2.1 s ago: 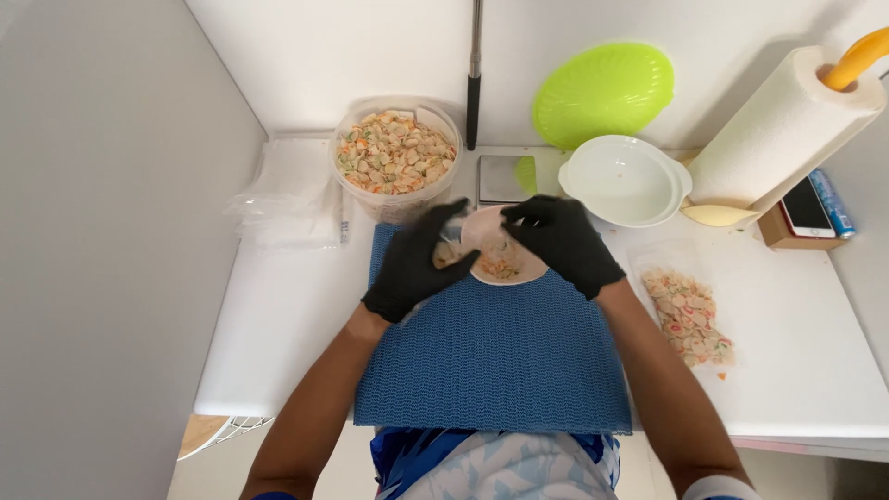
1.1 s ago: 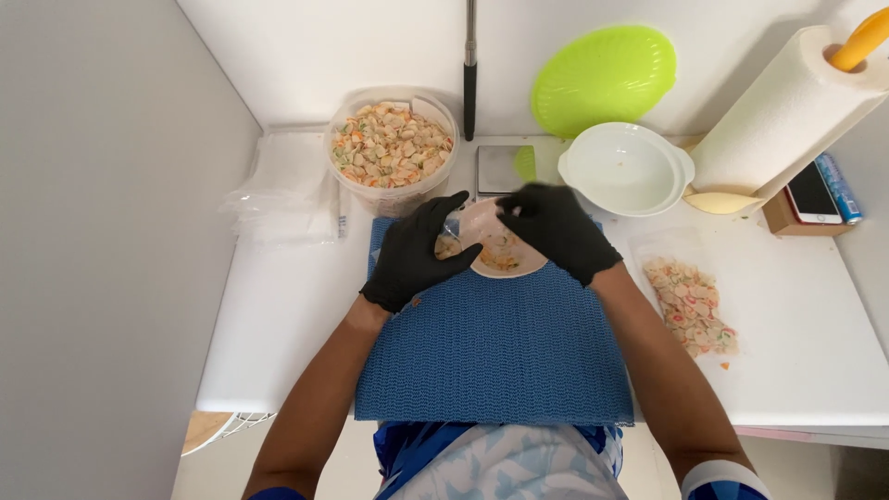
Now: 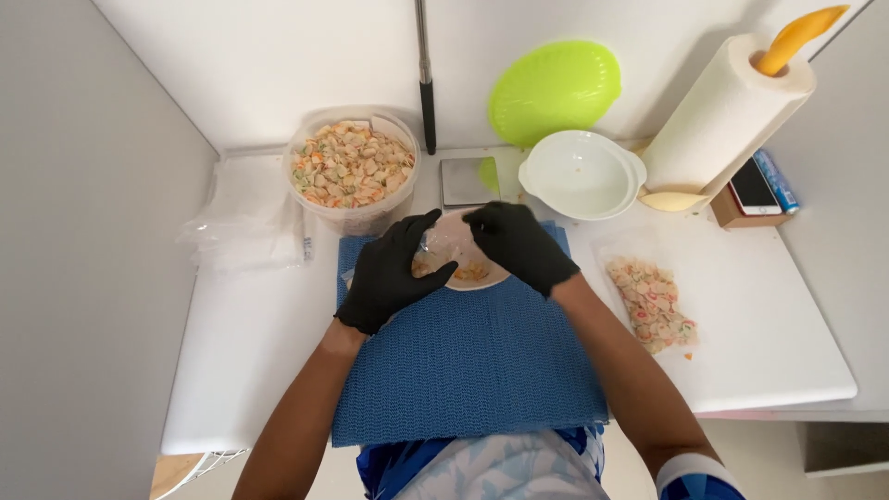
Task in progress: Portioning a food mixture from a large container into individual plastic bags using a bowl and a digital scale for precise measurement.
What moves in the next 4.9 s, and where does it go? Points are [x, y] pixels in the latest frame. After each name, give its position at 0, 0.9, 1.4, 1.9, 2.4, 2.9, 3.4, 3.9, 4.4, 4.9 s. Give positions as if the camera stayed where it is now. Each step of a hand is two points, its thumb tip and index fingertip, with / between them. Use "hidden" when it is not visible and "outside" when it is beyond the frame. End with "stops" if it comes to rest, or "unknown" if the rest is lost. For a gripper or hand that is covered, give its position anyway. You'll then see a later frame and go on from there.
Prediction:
right hand: [473, 227]/[470, 224] [460, 266]/[463, 253] [474, 236]/[475, 229] [460, 269]/[464, 248] [462, 223]/[464, 210] [454, 268]/[458, 257] [455, 246]/[453, 242] [448, 236]/[438, 226] [463, 267]/[469, 257] [469, 211]/[468, 196]

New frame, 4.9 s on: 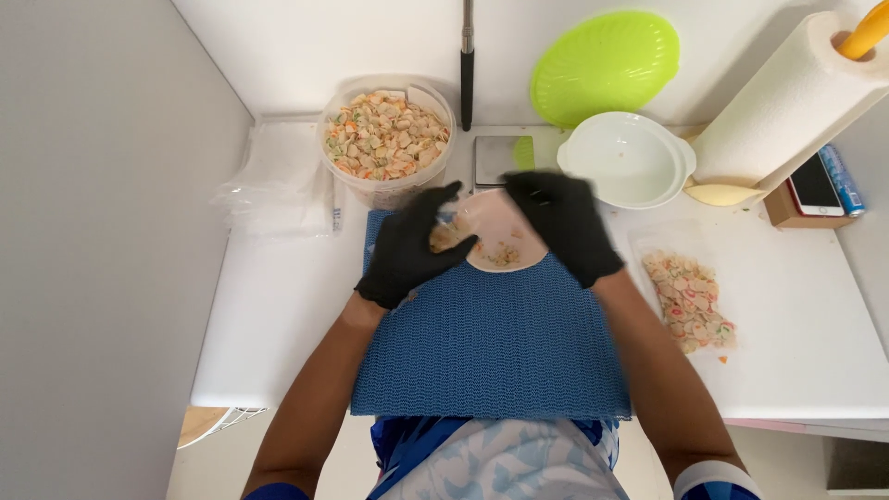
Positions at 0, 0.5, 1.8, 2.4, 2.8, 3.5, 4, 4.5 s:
pink plastic bowl: [503, 231] [516, 215] [515, 88] [497, 95] [545, 85] [507, 137] stops
clear zip bag of food mixture: [446, 235] [413, 243] [490, 221] [485, 210] [454, 212] [432, 230] stops
left hand: [476, 241]/[461, 182] [399, 220]/[385, 174] [504, 181]/[495, 144] [484, 160]/[492, 134] [445, 167]/[459, 135] [421, 184]/[419, 148] [416, 194]/[412, 158] [424, 199]/[404, 154]
right hand: [504, 191]/[504, 175] [535, 214]/[539, 218] [576, 77]/[576, 33] [563, 104]/[561, 73] [585, 98]/[598, 63] [532, 115]/[537, 119] [481, 214]/[481, 194] [489, 215]/[483, 197]

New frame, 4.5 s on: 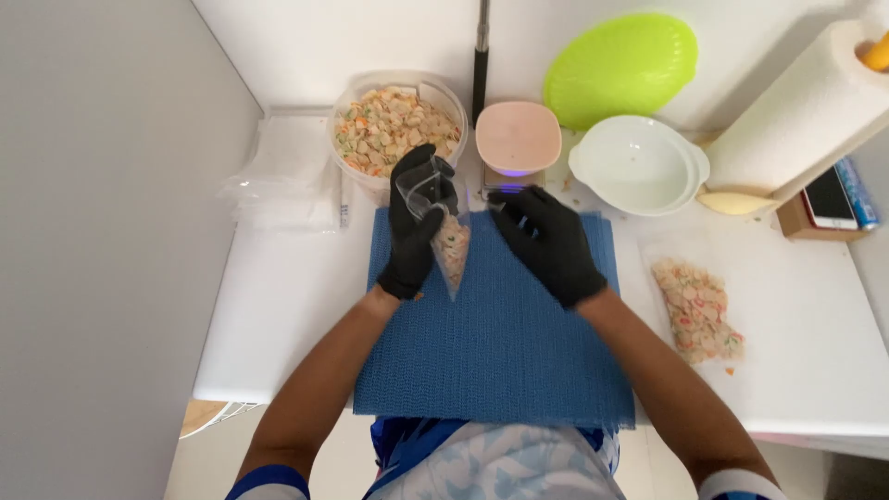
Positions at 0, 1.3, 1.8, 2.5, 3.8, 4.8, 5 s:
clear zip bag of food mixture: [444, 226] [497, 234] [496, 237] [496, 246] [676, 295] [676, 284] [676, 284]
left hand: [433, 198]/[414, 151] [472, 189]/[464, 183] [477, 194]/[470, 186] [498, 217]/[491, 203] [503, 228]/[518, 216] [424, 170]/[407, 108] [435, 160]/[405, 112]
right hand: [498, 215]/[492, 197] [535, 183]/[538, 188] [523, 192]/[529, 197] [504, 211]/[508, 205] [659, 300]/[703, 252] [457, 330]/[458, 321] [455, 330]/[460, 322]

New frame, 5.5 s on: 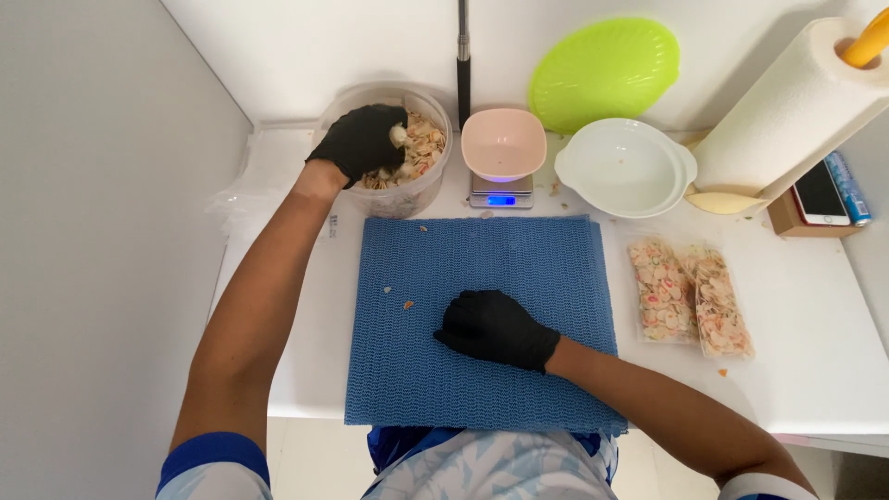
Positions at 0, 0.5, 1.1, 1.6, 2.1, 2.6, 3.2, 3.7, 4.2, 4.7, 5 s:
left hand: [413, 156]/[407, 114] [403, 136]/[401, 117] [471, 91]/[466, 76] [523, 149]/[522, 112] [425, 151]/[419, 142] [431, 168]/[412, 125] [407, 155]/[408, 118] [433, 101]/[422, 87] [515, 143]/[519, 109] [419, 91]/[423, 94] [410, 171]/[398, 130]

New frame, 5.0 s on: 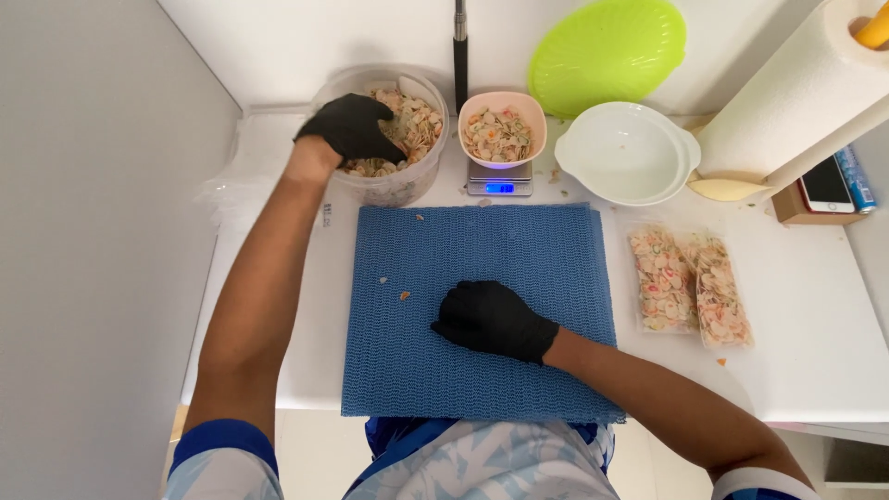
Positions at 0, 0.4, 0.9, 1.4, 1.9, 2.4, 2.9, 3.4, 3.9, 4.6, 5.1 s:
left hand: [404, 159]/[392, 116] [403, 142]/[395, 123] [407, 172]/[398, 116] [377, 132]/[387, 108] [373, 128]/[373, 108] [495, 96]/[499, 82] [500, 94]/[505, 87] [498, 124]/[498, 112] [510, 143]/[507, 115] [608, 120]/[625, 83] [514, 156]/[498, 142]

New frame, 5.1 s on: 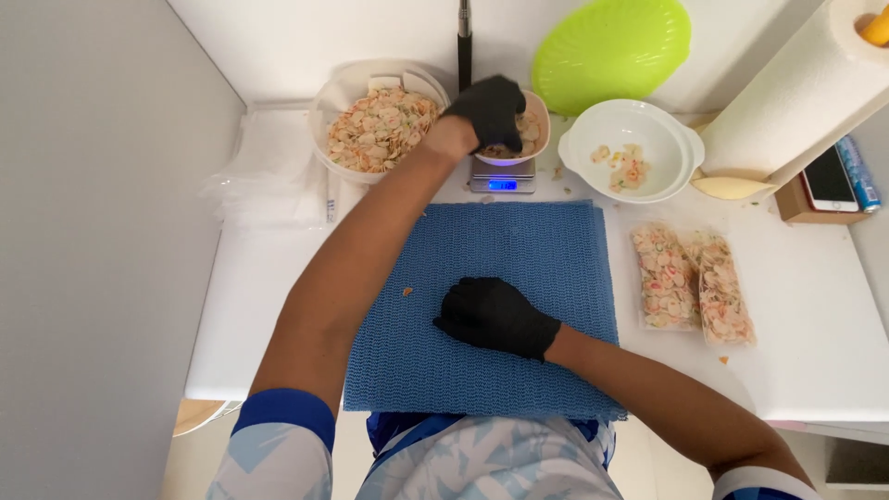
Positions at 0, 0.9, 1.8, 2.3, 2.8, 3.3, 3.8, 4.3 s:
left hand: [517, 150]/[502, 136] [590, 114]/[609, 66] [545, 112]/[552, 100] [540, 77]/[539, 64] [516, 141]/[508, 129] [539, 98]/[546, 83] [621, 115]/[628, 112] [634, 120]/[634, 116]

